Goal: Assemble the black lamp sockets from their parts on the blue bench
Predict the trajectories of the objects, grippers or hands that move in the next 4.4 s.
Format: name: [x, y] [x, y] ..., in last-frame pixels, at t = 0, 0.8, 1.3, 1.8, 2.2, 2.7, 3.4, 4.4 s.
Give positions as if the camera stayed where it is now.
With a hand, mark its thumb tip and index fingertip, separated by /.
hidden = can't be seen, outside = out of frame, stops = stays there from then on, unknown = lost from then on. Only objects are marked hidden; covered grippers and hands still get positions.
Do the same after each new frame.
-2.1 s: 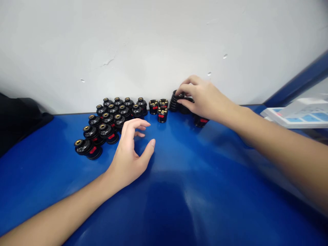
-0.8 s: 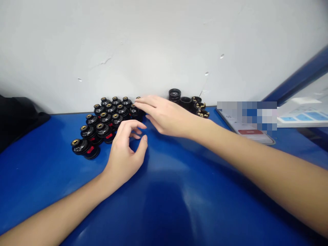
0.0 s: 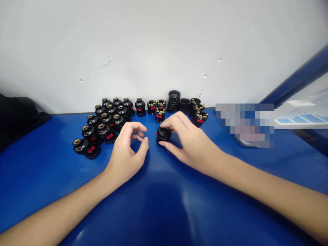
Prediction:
black socket body with red switch: [164, 135] [164, 142] [162, 144] [160, 142] [161, 142] [160, 141] stops
black domed socket cap: [161, 133] [154, 140] [152, 144] [150, 143] stops
black threaded shade ring: [167, 135] [175, 144] [170, 142] [169, 141] [169, 140] stops
left hand: [146, 139]/[146, 131] [158, 149]/[160, 133] [160, 152]/[161, 135] [160, 145]/[162, 144] [161, 148]/[163, 138] [160, 147]/[163, 137] stops
right hand: [163, 141]/[161, 129] [167, 142]/[160, 132] [165, 138]/[169, 138] [166, 144]/[166, 138] [168, 140]/[165, 134] [168, 140]/[163, 134] [166, 142]/[161, 133] [167, 140]/[160, 132]

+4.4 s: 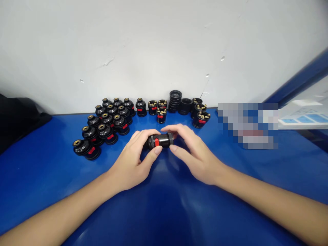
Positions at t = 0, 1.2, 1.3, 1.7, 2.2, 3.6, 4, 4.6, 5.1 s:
right hand: [169, 141]/[162, 133] [169, 143]/[162, 126] [169, 140]/[162, 131] [169, 141]/[161, 133] [168, 142]/[164, 131] [168, 144]/[165, 132] stops

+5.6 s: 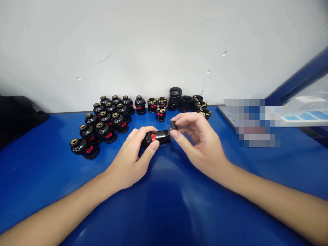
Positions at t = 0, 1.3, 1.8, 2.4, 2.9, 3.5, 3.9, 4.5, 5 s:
black socket body with red switch: [161, 137] [160, 138] [160, 137] [163, 142] [163, 144] [165, 145] [164, 143] stops
black domed socket cap: [148, 139] [147, 139] [147, 139] [150, 144] [149, 145] [150, 145] [149, 143] stops
black threaded shade ring: [173, 127] [187, 97] stops
left hand: [158, 141]/[159, 134] [157, 141]/[159, 134] [156, 141]/[158, 134] [162, 146]/[157, 145] [158, 144]/[154, 146] [159, 143]/[155, 143] [155, 139]/[155, 140] [158, 143]/[156, 139] [155, 138]/[155, 138]
right hand: [172, 131]/[176, 127] [186, 99]/[186, 100] [178, 105]/[177, 106] [162, 142]/[159, 145] [162, 149]/[157, 145] [162, 149]/[162, 142] [171, 150]/[163, 156] [163, 147]/[160, 137] [172, 148]/[159, 150]

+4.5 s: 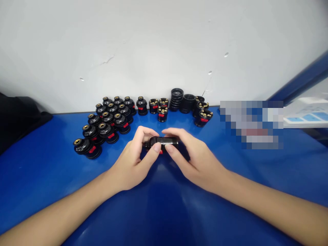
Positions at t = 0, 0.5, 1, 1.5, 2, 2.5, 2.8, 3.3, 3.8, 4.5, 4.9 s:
black socket body with red switch: [168, 143] [166, 142] [167, 143] [167, 143] [170, 138] [166, 137] [159, 131] [153, 116] [155, 114] stops
black domed socket cap: [152, 143] [150, 143] [152, 143] [151, 142] [149, 136] [143, 131] [139, 129] [138, 128] [148, 130] [172, 95] [178, 88]
left hand: [161, 143]/[158, 140] [158, 139]/[157, 138] [160, 142]/[158, 140] [156, 137]/[157, 139] [154, 135]/[153, 127] [147, 132]/[144, 123] [144, 129]/[140, 121] [143, 128]/[137, 120] [152, 133]/[142, 120] [154, 136]/[147, 123] [152, 135]/[146, 122]
right hand: [165, 147]/[162, 138] [174, 149]/[162, 150] [168, 150]/[163, 137] [169, 150]/[166, 143] [170, 145]/[169, 128] [170, 144]/[166, 139] [169, 143]/[160, 130] [158, 126]/[150, 112] [158, 133]/[150, 130] [177, 101]/[170, 102] [183, 93]/[176, 93]

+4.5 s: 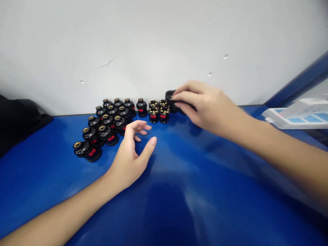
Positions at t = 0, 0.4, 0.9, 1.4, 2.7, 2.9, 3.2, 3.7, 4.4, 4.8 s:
black domed socket cap: [172, 97] [178, 90] [176, 92] hidden [178, 91] stops
black lamp socket with red switch: [141, 107] [141, 107] [141, 107] [141, 107] [155, 134] [156, 134] [156, 134] [155, 134] [158, 138] [162, 142]
left hand: [154, 138]/[147, 125] [152, 137]/[146, 125] [149, 138]/[145, 125] [151, 142]/[148, 127] [152, 144]/[150, 129] [153, 145]/[151, 129] [153, 145]/[151, 130] [153, 145]/[151, 129] [160, 145]/[157, 132] [163, 150]/[164, 136]
right hand: [177, 103]/[169, 104] [183, 95]/[176, 95] [181, 96]/[175, 96] [166, 105]/[153, 101] [173, 132]/[157, 125] [176, 125]/[168, 122] [168, 130]/[156, 127] [174, 130]/[168, 129] [168, 154]/[164, 137] [171, 150]/[168, 136]

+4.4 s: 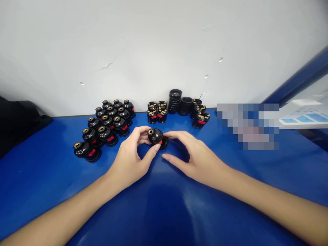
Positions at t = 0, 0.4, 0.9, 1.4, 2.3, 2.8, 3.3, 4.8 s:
black lamp socket with red switch: [157, 138] [160, 142] [164, 147] [163, 146] [162, 146] [163, 147] [163, 146] [161, 143]
left hand: [159, 145]/[155, 132] [161, 150]/[163, 137] [163, 152]/[164, 142] [162, 152]/[163, 141] [162, 152]/[163, 141] [164, 153]/[163, 142] [163, 152]/[163, 140] [162, 151]/[162, 138]
right hand: [166, 154]/[163, 138] [169, 149]/[166, 136] [168, 154]/[169, 132] [174, 154]/[168, 134] [172, 152]/[167, 135] [174, 148]/[168, 138] [173, 148]/[168, 142] [173, 148]/[167, 136]

